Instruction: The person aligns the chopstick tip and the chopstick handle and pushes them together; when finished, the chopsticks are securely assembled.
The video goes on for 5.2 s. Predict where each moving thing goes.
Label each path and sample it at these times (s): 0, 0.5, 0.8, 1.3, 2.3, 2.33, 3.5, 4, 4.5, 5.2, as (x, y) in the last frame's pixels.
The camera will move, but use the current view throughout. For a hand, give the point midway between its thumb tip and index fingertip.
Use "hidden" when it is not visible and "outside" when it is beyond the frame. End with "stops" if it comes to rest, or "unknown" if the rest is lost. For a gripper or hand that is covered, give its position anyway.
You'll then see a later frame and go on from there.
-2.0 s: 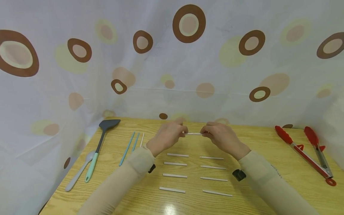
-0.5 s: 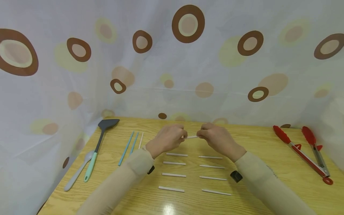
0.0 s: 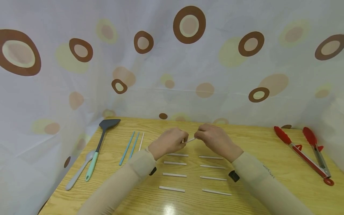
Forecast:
white assembled chopstick: (189, 141) (173, 138) (162, 142) (151, 147) (149, 151) (149, 151) (146, 147) stops
white chopstick handle: (178, 155) (178, 155) (178, 155) (178, 155) (178, 155) (178, 155) (180, 155) (180, 155) (176, 150) (178, 142)
white chopstick tip: (211, 158) (211, 158) (211, 158) (211, 158) (211, 158) (211, 158) (206, 157) (206, 157) (209, 152) (209, 142)
left hand: (189, 142) (175, 142) (162, 146) (155, 148) (152, 151) (152, 151) (184, 152) (183, 154) (181, 148) (184, 142)
right hand: (200, 137) (204, 140) (207, 146) (208, 152) (212, 156) (212, 156) (211, 155) (211, 154) (212, 150) (211, 141)

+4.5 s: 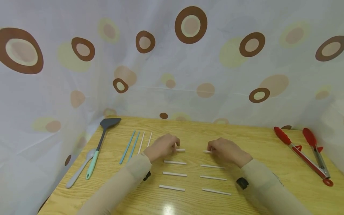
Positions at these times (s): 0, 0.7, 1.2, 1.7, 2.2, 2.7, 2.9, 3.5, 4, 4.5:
white chopstick handle: (177, 150) (179, 141) (181, 140) (183, 140) (183, 140) (184, 141) (184, 142) (185, 141) (185, 142) (184, 149)
white chopstick tip: (210, 152) (209, 141) (203, 139) (201, 139) (200, 139) (200, 141) (200, 141) (198, 141) (198, 142) (196, 143)
left hand: (181, 147) (184, 142) (186, 140) (189, 140) (188, 140) (189, 141) (190, 141) (188, 141) (189, 142) (191, 146)
right hand: (212, 150) (211, 140) (205, 139) (204, 139) (204, 140) (203, 141) stops

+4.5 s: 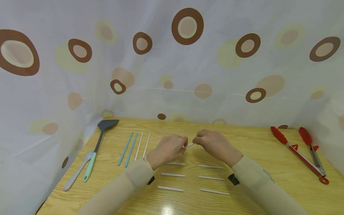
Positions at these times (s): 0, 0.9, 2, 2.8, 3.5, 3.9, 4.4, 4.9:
white chopstick handle: (181, 149) (153, 157) (151, 161) (150, 159) stops
white chopstick tip: (193, 143) (159, 139) (155, 143) (155, 142) stops
white chopstick handle: (174, 164) (174, 164) (174, 164) (174, 164) (176, 164) (177, 163) (178, 152) (177, 147)
white chopstick tip: (211, 167) (211, 167) (211, 167) (211, 167) (205, 166) (204, 161) (205, 156) (203, 148)
left hand: (189, 146) (160, 151) (158, 153) (172, 149) (180, 163) (181, 161) (183, 152) (183, 147)
right hand: (199, 142) (207, 161) (210, 162) (211, 162) (210, 162) (208, 157) (207, 154) (206, 145)

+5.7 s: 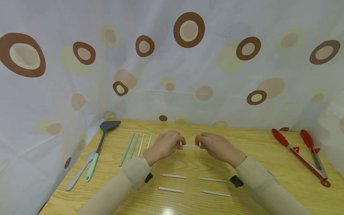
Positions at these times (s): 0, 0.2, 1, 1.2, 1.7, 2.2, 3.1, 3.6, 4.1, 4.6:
white chopstick handle: (181, 146) (182, 146) (183, 145) (184, 146) (184, 146) (183, 146) (179, 143) (169, 149) (167, 152) (164, 157)
white chopstick tip: (199, 146) (199, 146) (198, 146) (198, 146) (197, 147) (195, 147) (196, 137) (182, 131) (173, 134) (169, 139)
left hand: (188, 146) (188, 146) (188, 145) (188, 145) (188, 146) (187, 146) (181, 145) (177, 147) (173, 150) (170, 154)
right hand: (202, 145) (202, 145) (202, 145) (202, 146) (203, 147) (201, 146) (201, 137) (201, 140) (209, 163) (216, 173)

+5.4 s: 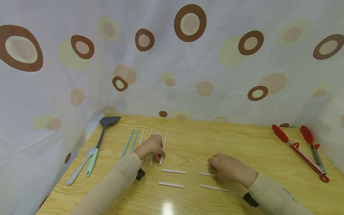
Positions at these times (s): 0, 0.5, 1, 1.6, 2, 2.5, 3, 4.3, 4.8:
white chopstick handle: (174, 171) (174, 171) (174, 171) (177, 172) (178, 171) (178, 159) (179, 147) (182, 141) (182, 143)
white chopstick tip: (209, 174) (209, 174) (209, 174) (206, 173) (206, 172) (209, 161) (206, 147) (201, 144) (200, 144)
left hand: (168, 152) (167, 153) (181, 159) (180, 170) (181, 169) (182, 159) (185, 148) (187, 142) (188, 144)
right hand: (217, 172) (217, 174) (214, 172) (212, 169) (212, 167) (216, 157) (210, 147) (205, 145) (205, 145)

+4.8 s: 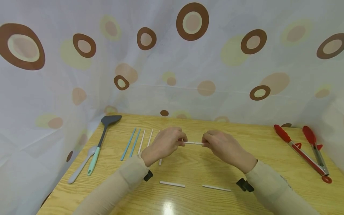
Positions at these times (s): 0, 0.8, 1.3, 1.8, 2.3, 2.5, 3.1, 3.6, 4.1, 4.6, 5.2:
white chopstick handle: (183, 142) (185, 143) (184, 146) (184, 151) (176, 154) (174, 154) (169, 155) (169, 157) (169, 156) (170, 155) hidden
white chopstick tip: (202, 144) (202, 144) (199, 147) (196, 147) (185, 134) (180, 135) (173, 137) stops
white chopstick handle: (173, 184) (173, 184) (173, 184) (173, 184) (173, 184) (173, 184) (173, 184) (173, 184) (173, 184) (175, 185) (181, 167)
white chopstick tip: (217, 188) (217, 188) (217, 188) (217, 188) (217, 188) (217, 188) (217, 188) (217, 188) (210, 185) (209, 182) (208, 166)
left hand: (189, 143) (191, 143) (189, 145) (190, 151) (183, 149) (180, 150) (175, 151) (175, 151) (183, 167) (178, 184) (185, 167)
right hand: (206, 145) (205, 144) (203, 146) (203, 146) (206, 156) (208, 166) (211, 176) (215, 182) (214, 184) (212, 179) (210, 165)

